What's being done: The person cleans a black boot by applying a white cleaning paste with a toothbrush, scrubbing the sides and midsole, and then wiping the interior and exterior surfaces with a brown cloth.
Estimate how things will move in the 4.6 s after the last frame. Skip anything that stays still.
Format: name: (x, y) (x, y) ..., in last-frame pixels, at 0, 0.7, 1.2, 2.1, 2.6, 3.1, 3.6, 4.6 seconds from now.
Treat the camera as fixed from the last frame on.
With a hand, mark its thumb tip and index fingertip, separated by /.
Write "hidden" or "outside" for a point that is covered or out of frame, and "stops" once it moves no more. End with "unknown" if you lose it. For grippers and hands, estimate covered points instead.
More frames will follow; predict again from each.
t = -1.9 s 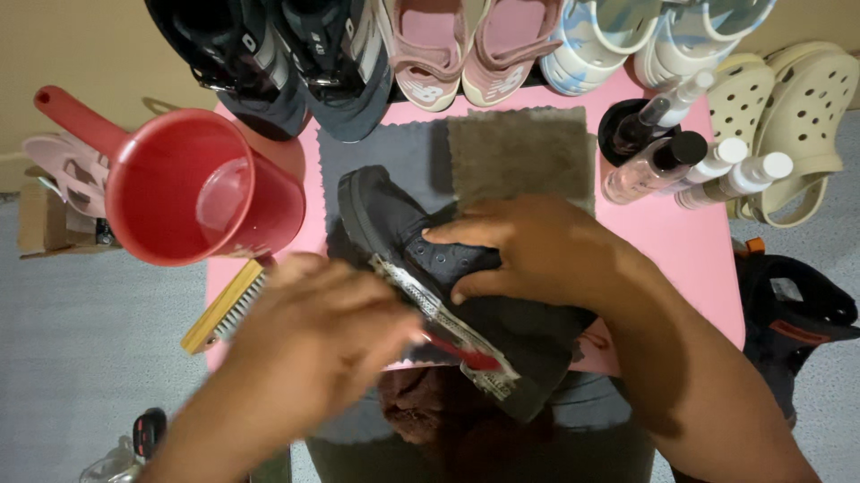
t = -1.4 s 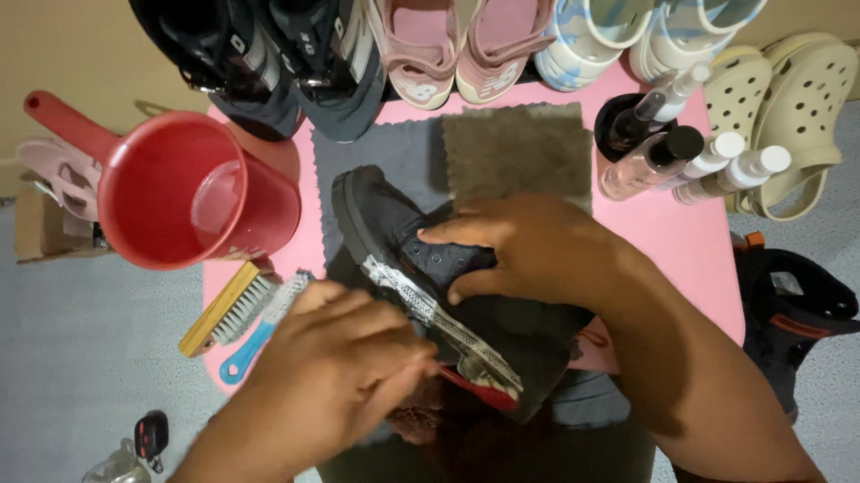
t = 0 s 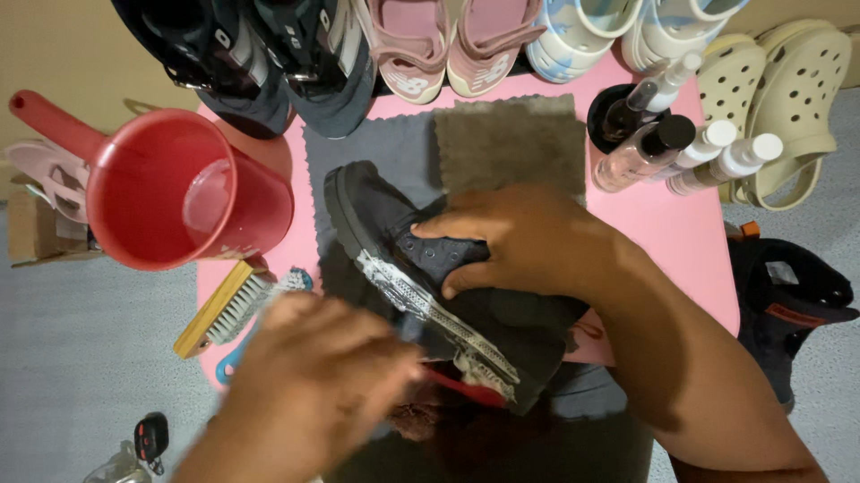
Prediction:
red toothbrush: (441, 378) (469, 385) (463, 364) (468, 362) (424, 358) (442, 386) (451, 377) (434, 365)
left hand: (418, 371)/(419, 362) (460, 371)/(448, 361) (445, 348)/(445, 348) (456, 349)/(449, 350) (399, 346)/(394, 344) (422, 376)/(421, 368) (430, 364)/(427, 360) (414, 358)/(407, 354)

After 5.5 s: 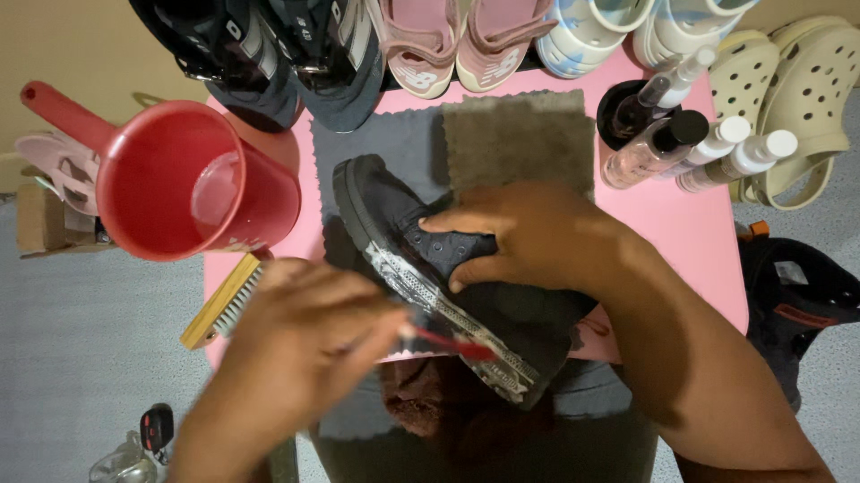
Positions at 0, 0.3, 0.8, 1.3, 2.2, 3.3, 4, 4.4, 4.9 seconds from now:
red toothbrush: (433, 337) (450, 393) (262, 344) (329, 313) (336, 331) stops
brown cloth: (437, 402) (437, 402) (437, 402) (437, 402) (441, 450) (402, 286) (391, 284) (438, 308) (438, 326)
left hand: (406, 332)/(414, 317) (435, 375)/(431, 363) (251, 367)/(254, 350) (333, 326)/(326, 309) outside (428, 330)/(426, 284) (417, 328)/(404, 278) (436, 350)/(438, 280) (490, 390)/(502, 323)

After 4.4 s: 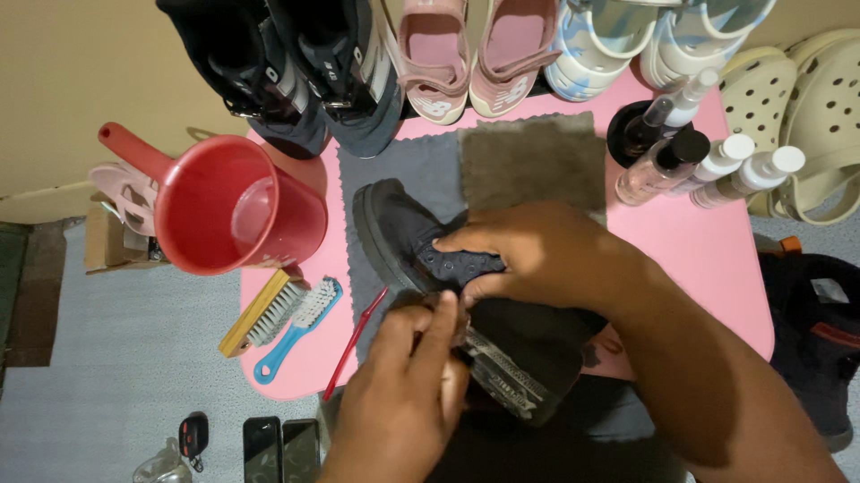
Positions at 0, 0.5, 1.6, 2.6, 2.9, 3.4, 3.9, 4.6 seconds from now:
brown cloth: (446, 322) (443, 339) (481, 339) (469, 368) (472, 373) (439, 351) (447, 328) (473, 332)
left hand: (447, 363)/(448, 296) (498, 403)/(509, 337) (509, 400)/(520, 377) (503, 432)/(542, 399) (480, 425)/(490, 417) (420, 391)/(440, 381) (475, 390)/(488, 353) (509, 406)/(500, 402)

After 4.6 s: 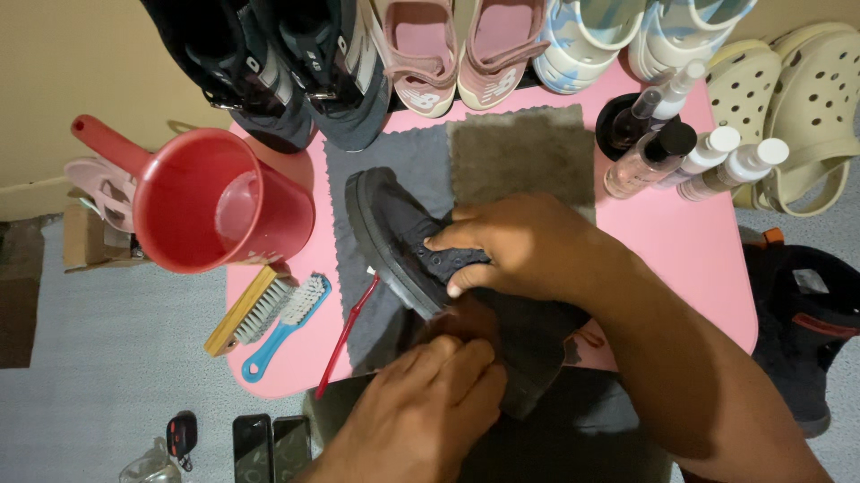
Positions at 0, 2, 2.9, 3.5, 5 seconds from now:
black boot: (469, 291) (471, 298) (454, 348) (496, 315) (543, 305)
red toothbrush: (347, 330) (347, 330) (347, 330) (347, 330) (185, 224)
brown cloth: (464, 326) (392, 398) (432, 397) (417, 432) (417, 432)
left hand: (499, 400)/(491, 396) (372, 346)/(377, 312) (450, 443)/(463, 436) (386, 400)/(374, 369) (119, 260)/(151, 244)
right hand: (456, 291)/(432, 242) (450, 291)/(433, 245) (433, 352)/(412, 298) (518, 320)/(472, 296) (461, 343)/(442, 270)

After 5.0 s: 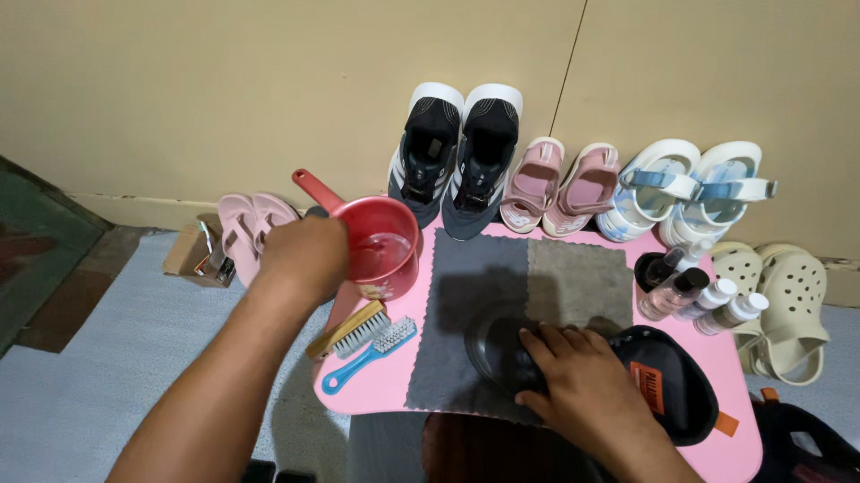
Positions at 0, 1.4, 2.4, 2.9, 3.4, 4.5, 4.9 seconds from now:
black boot: (598, 376) (594, 381) (600, 364) (596, 367) (587, 371) (590, 364) (586, 362)
red toothbrush: (357, 248) (313, 295) (403, 367) (433, 382) (456, 373) (456, 359) (470, 389)
left hand: (319, 257)/(332, 255) (290, 310)/(298, 296) (383, 381)/(397, 375) (408, 398)/(415, 387) (424, 398)/(435, 386) (424, 391)/(437, 380) (437, 408)/(445, 403)
right hand: (522, 399)/(522, 332) (557, 424)/(562, 365) (551, 359)/(535, 348) (551, 368)/(563, 361) (548, 373)/(556, 367) (547, 367)/(562, 361) (547, 365)/(553, 357)

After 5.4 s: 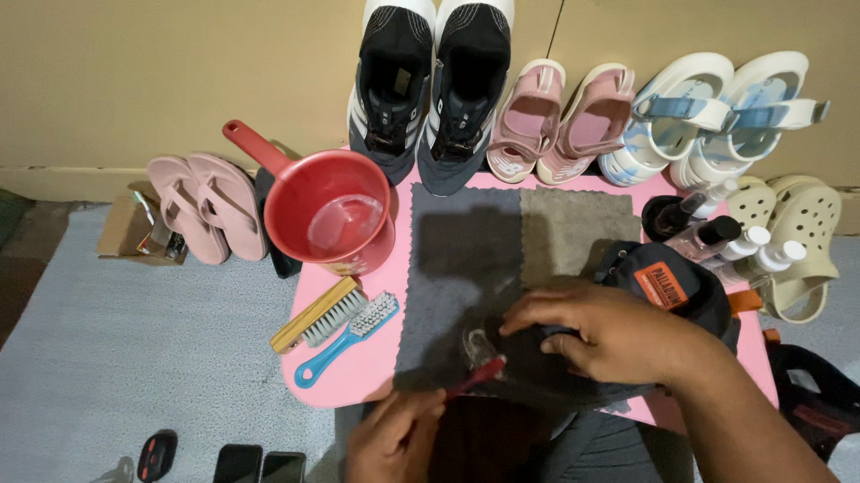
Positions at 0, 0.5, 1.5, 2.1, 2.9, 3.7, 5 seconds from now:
red toothbrush: (456, 389) (446, 382) (439, 370) (434, 369) (440, 373) stops

